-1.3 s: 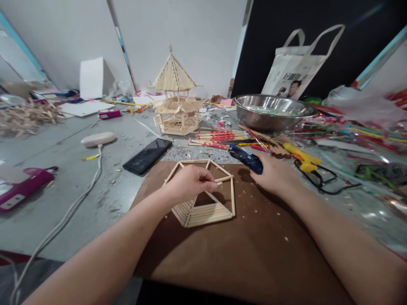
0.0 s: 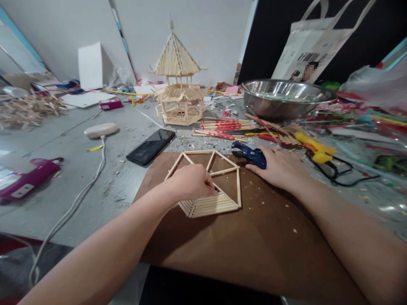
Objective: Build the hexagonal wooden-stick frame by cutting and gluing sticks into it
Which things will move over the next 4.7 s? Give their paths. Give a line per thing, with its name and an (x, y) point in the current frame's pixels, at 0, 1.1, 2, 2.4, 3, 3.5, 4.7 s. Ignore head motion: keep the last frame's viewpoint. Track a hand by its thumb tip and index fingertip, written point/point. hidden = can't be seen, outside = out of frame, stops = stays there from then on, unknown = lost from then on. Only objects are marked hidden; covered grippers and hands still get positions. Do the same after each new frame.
yellow hot glue gun: (316, 147) hidden (265, 173) (258, 178) (259, 178) (264, 173) (271, 157)
short wooden stick: (211, 195) (212, 160) (205, 150) (205, 151) (206, 151) (206, 152) (214, 162)
left hand: (215, 193)/(211, 193) (218, 167)/(213, 173) (207, 148)/(203, 152) (208, 148)/(203, 153) (208, 148)/(203, 154) (211, 150)/(204, 155) (219, 158)/(215, 161)

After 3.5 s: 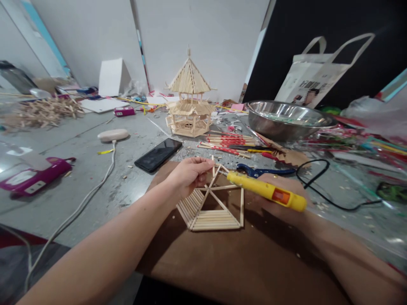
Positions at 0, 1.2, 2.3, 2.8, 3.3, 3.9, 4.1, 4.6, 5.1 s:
yellow hot glue gun: (268, 191) (276, 177) (345, 148) (309, 166) (307, 171) stops
short wooden stick: (213, 166) (220, 176) (221, 190) (220, 199) (216, 205) (213, 209) stops
left hand: (218, 164)/(211, 168) (225, 173)/(220, 175) (224, 189)/(222, 192) (222, 199)/(221, 199) (218, 204)/(220, 205) (216, 206)/(218, 208) (215, 207)/(218, 209) (215, 208)/(218, 211) (214, 209)/(219, 212)
right hand: (256, 195)/(257, 195) (255, 185)/(250, 175) (322, 154)/(327, 154) (308, 162)/(324, 176) (284, 163)/(286, 160) (256, 180)/(256, 176) (255, 181)/(253, 177) (250, 185)/(247, 181) (242, 228)/(233, 205)

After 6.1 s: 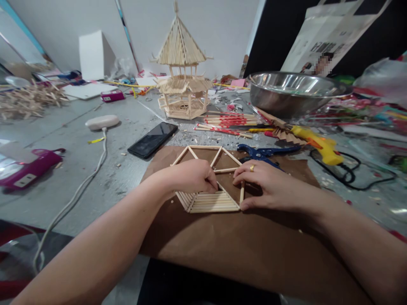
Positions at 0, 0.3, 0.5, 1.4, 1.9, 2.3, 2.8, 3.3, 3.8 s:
right hand: (243, 209)/(235, 186) (244, 209)/(235, 186) (244, 209)/(235, 186) (244, 209)/(235, 186) (244, 208)/(235, 186) (240, 190)/(238, 184) (227, 187)/(238, 185) (231, 190)/(241, 189) (240, 199)/(247, 193)

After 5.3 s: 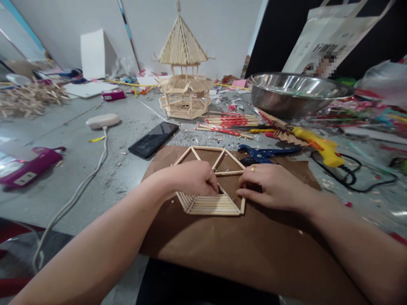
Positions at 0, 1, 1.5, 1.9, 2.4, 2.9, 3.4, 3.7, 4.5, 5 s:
left hand: (214, 195)/(219, 197) (219, 161)/(217, 167) (210, 148)/(211, 152) (203, 143)/(205, 141) (199, 141)/(202, 138) (203, 145)/(209, 144) (203, 147)/(211, 145) (202, 146)/(208, 144) (194, 102)/(194, 104) (222, 123)/(221, 120)
right hand: (242, 191)/(243, 190) (261, 159)/(249, 152) (296, 142)/(286, 144) (286, 141)/(278, 145) (273, 127)/(267, 134) (265, 134)/(263, 143) (256, 146)/(252, 147) (252, 132)/(250, 136) (248, 135)/(248, 130) (250, 138)/(250, 133)

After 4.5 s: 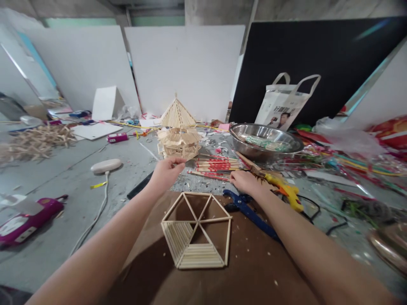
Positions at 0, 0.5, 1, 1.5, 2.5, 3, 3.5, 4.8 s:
long wooden chopstick: hidden hidden (222, 173) (226, 172) (231, 169) (256, 159) (229, 171) hidden
long wooden chopstick: hidden hidden (221, 175) (226, 174) (232, 172) (255, 164) (227, 177) hidden
clear and red chopstick wrapper: (214, 176) (216, 177) (218, 174) (220, 176) (218, 176) (192, 165) hidden hidden
left hand: (185, 164)/(185, 163) (207, 174)/(207, 170) (209, 178)/(209, 176) (216, 179)/(211, 187) (214, 178)/(209, 185) (187, 165)/(184, 168) (212, 177)/(213, 175) (214, 190)/(216, 192)
right hand: (230, 180)/(230, 174) (232, 182)/(232, 177) (232, 174)/(230, 176) (241, 165)/(236, 168) (246, 164)/(243, 167) (291, 154)/(286, 157) (250, 162)/(246, 163) (224, 191)/(223, 189)

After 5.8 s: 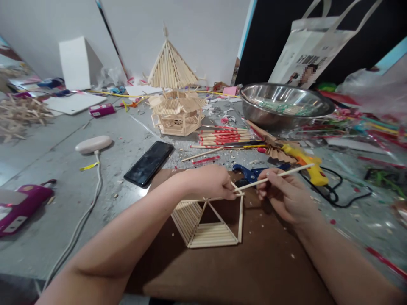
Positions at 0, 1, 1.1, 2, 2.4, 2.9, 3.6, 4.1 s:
long wooden chopstick: (273, 177) (233, 210) (233, 211) (231, 214) (231, 215) (232, 215) (244, 192) (257, 152)
left hand: (236, 198)/(222, 201) (224, 212)/(221, 213) (224, 214)/(219, 214) (221, 219)/(212, 217) (219, 219)/(208, 219) (218, 219)/(210, 219) (228, 192)/(230, 195) (227, 165)/(225, 170)
right hand: (268, 174)/(264, 176) (241, 206)/(242, 208) (241, 208)/(243, 210) (239, 211)/(241, 214) (239, 211)/(241, 214) (239, 212)/(242, 215) (253, 192)/(252, 194) (273, 171)/(275, 171)

